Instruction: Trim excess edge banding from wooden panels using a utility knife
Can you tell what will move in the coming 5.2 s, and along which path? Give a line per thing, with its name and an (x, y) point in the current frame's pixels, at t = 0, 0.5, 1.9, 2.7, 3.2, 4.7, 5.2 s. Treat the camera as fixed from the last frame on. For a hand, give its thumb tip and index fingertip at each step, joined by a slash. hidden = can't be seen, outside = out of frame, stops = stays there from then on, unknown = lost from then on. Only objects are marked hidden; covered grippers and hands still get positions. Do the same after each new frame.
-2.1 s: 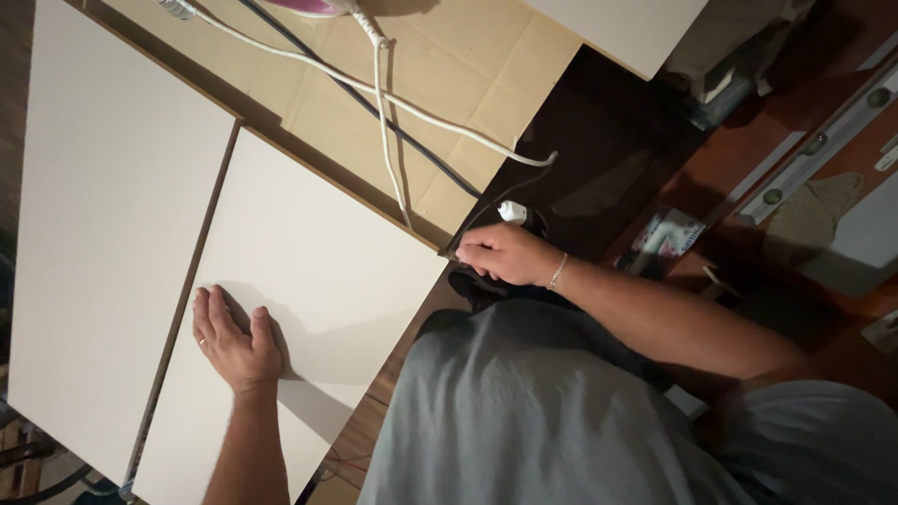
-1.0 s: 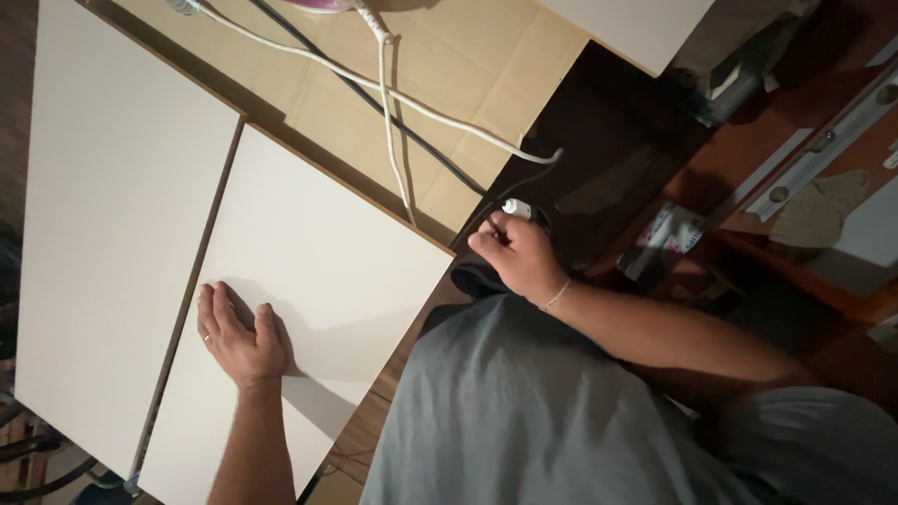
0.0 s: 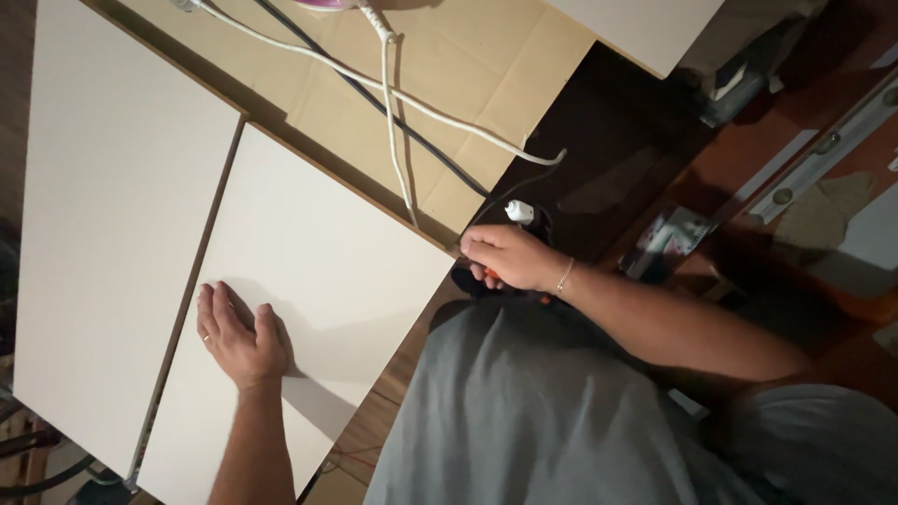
orange and black utility knife: (494, 275) (493, 276) (495, 281) (496, 282) (505, 291) (525, 300) (524, 257)
right hand: (469, 249)/(468, 265) (465, 247)/(465, 262) (465, 246)/(464, 261) (467, 250)/(464, 265) (486, 248)/(465, 259) (517, 272)/(506, 291) (497, 241)/(499, 245)

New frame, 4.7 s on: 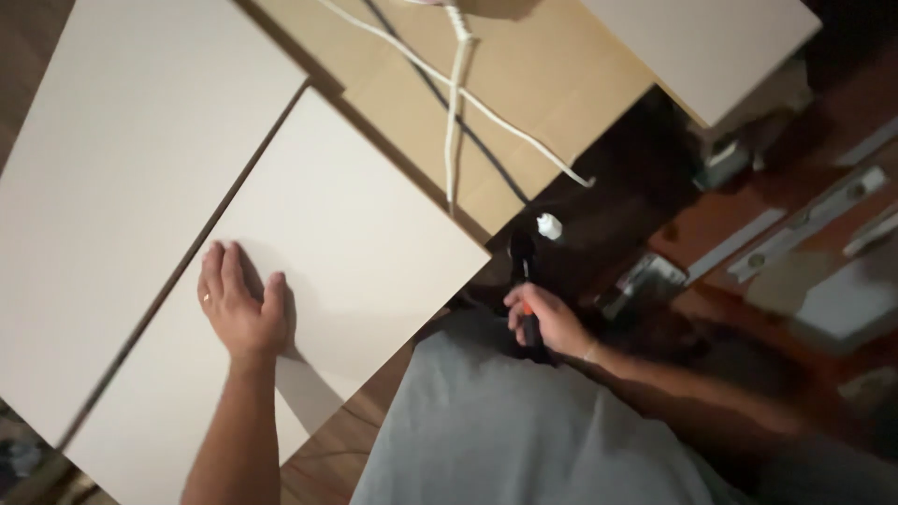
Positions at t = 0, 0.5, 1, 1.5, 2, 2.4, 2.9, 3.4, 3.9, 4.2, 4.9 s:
orange and black utility knife: (528, 314) (545, 269) (550, 288) (528, 301) (522, 305) (522, 310) (524, 311) (524, 309) (521, 319) (515, 335) (479, 350)
left hand: (283, 275)/(233, 247) (279, 277)/(226, 253) (276, 277)/(223, 255) (278, 276)/(223, 253) (277, 285)/(223, 257) (277, 290)/(230, 257) (277, 290)/(229, 257) (277, 290)/(230, 257) (279, 292)/(231, 259) (242, 318)/(203, 296) (134, 491)/(141, 485)
right hand: (525, 286)/(509, 303) (523, 250)/(521, 255) (513, 264)/(513, 269) (503, 262)/(500, 264) (504, 261)/(501, 262) (501, 261)/(501, 259) (502, 266)/(503, 262) (503, 261)/(502, 261) (495, 273)/(499, 265) (487, 282)/(489, 276) (459, 307)/(454, 315)

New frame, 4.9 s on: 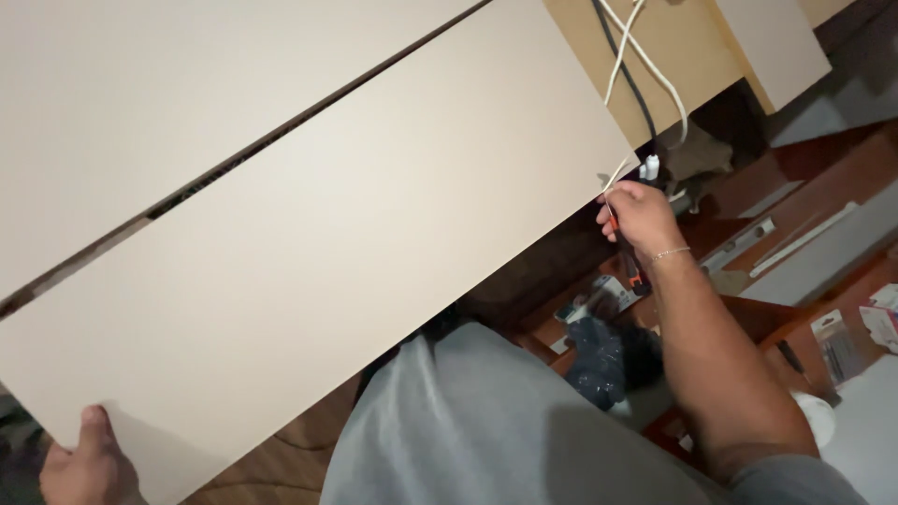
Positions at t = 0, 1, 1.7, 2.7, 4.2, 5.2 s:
orange and black utility knife: (620, 236) (567, 274) (527, 305) (494, 330) (404, 400) (323, 447)
left hand: (89, 408)/(86, 411) (95, 420)/(101, 413) (93, 423)/(98, 415) (98, 418)/(107, 416) (116, 427)/(119, 408) (122, 419)/(128, 421)
right hand: (610, 195)/(598, 205) (558, 236)/(547, 241) (520, 267)/(510, 268) (487, 288)/(476, 293) (394, 353)/(388, 353) (318, 403)/(311, 402)

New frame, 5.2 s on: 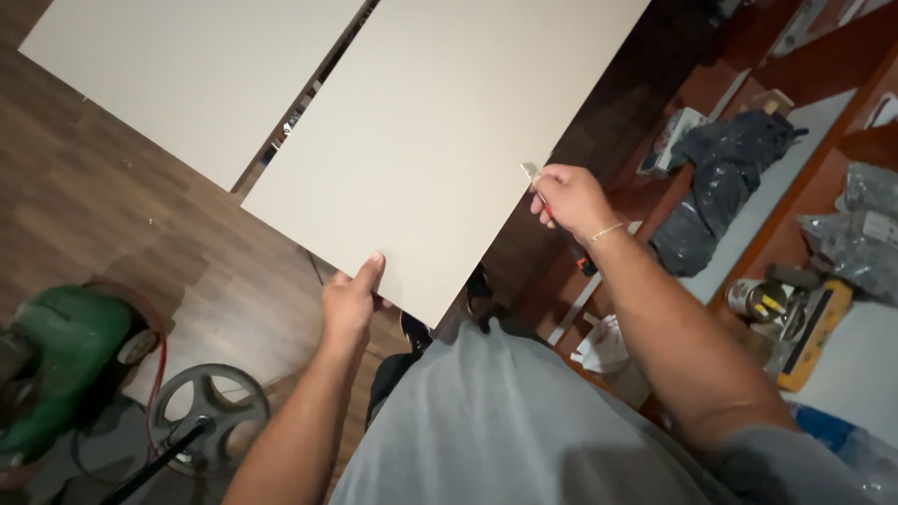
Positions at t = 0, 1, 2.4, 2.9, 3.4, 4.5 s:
orange and black utility knife: (558, 223) (519, 283) (479, 350) (480, 353) (481, 352) (486, 350)
left hand: (380, 258)/(377, 271) (376, 258)/(377, 277) (378, 278)/(336, 264) (469, 296)/(465, 218) (457, 298)/(448, 254) (385, 286)/(389, 308)
right hand: (540, 184)/(530, 191) (498, 243)/(491, 254) (452, 313)/(448, 328) (454, 313)/(448, 322) (453, 315)/(447, 327) (455, 316)/(450, 329)

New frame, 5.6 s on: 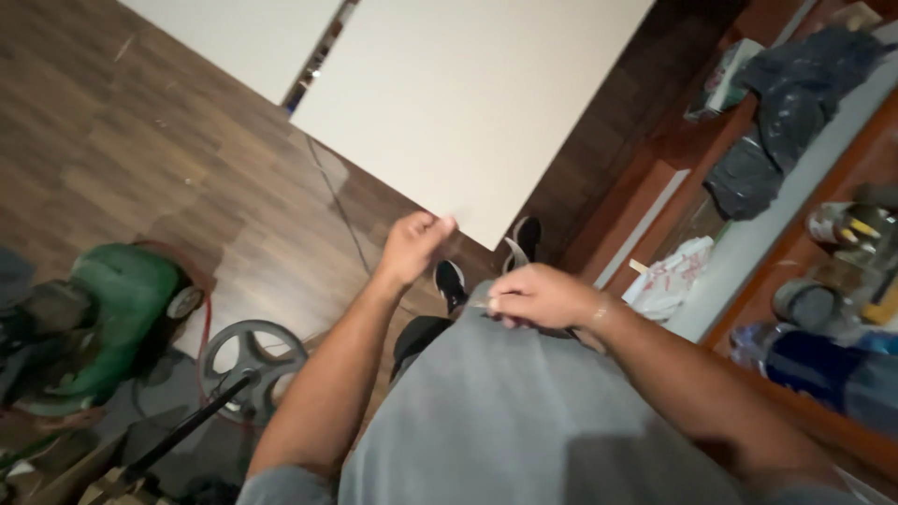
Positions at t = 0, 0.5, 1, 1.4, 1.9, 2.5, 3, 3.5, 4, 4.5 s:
orange and black utility knife: (530, 320) (608, 316) (596, 299) (614, 313) (628, 250) (720, 77) outside outside outside outside
long thin white edge banding strip: hidden (298, 180) (277, 13) outside outside outside outside outside outside hidden
left hand: (449, 223)/(442, 234) (221, 192)/(224, 198) outside (288, 67)/(268, 81) (318, 92)/(277, 33) (455, 131)/(407, 91) (452, 138)/(403, 91) (474, 86)/(455, 53) outside outside
right hand: (492, 307)/(493, 319) (576, 278)/(579, 309) (576, 257)/(562, 268) (600, 265)/(585, 283) (617, 202)/(604, 209) (723, 23)/(704, 31) outside outside outside outside

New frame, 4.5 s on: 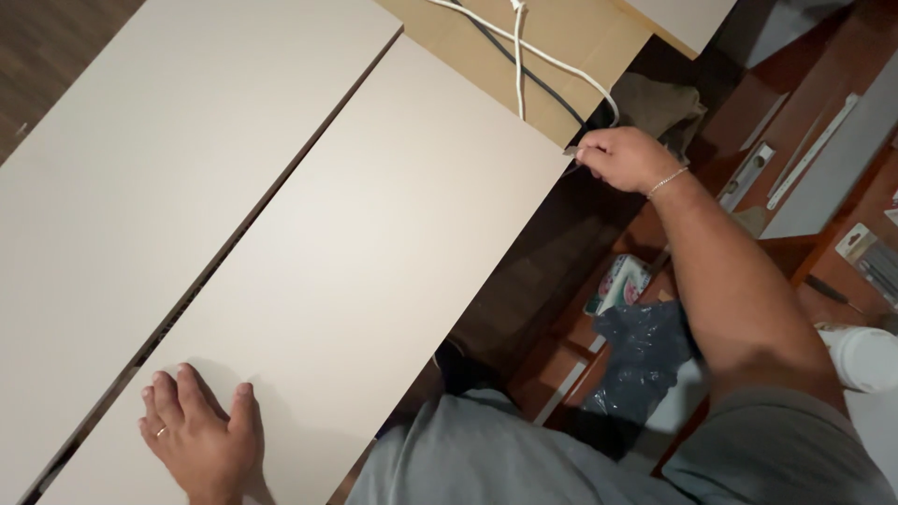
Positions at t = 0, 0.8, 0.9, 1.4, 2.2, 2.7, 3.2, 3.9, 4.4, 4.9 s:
orange and black utility knife: (603, 168) (604, 171) (604, 171) (601, 199) (604, 184) (601, 184) (604, 207) (600, 213) (589, 231) (611, 200)
right hand: (580, 154)/(592, 170) (583, 156)/(580, 170) (583, 156)/(582, 173) (590, 153)/(580, 164) (582, 158)/(584, 178) (585, 162)/(577, 177) (575, 175)/(566, 190) (575, 178)/(561, 191) (558, 195)/(553, 213) (586, 164)/(578, 177)

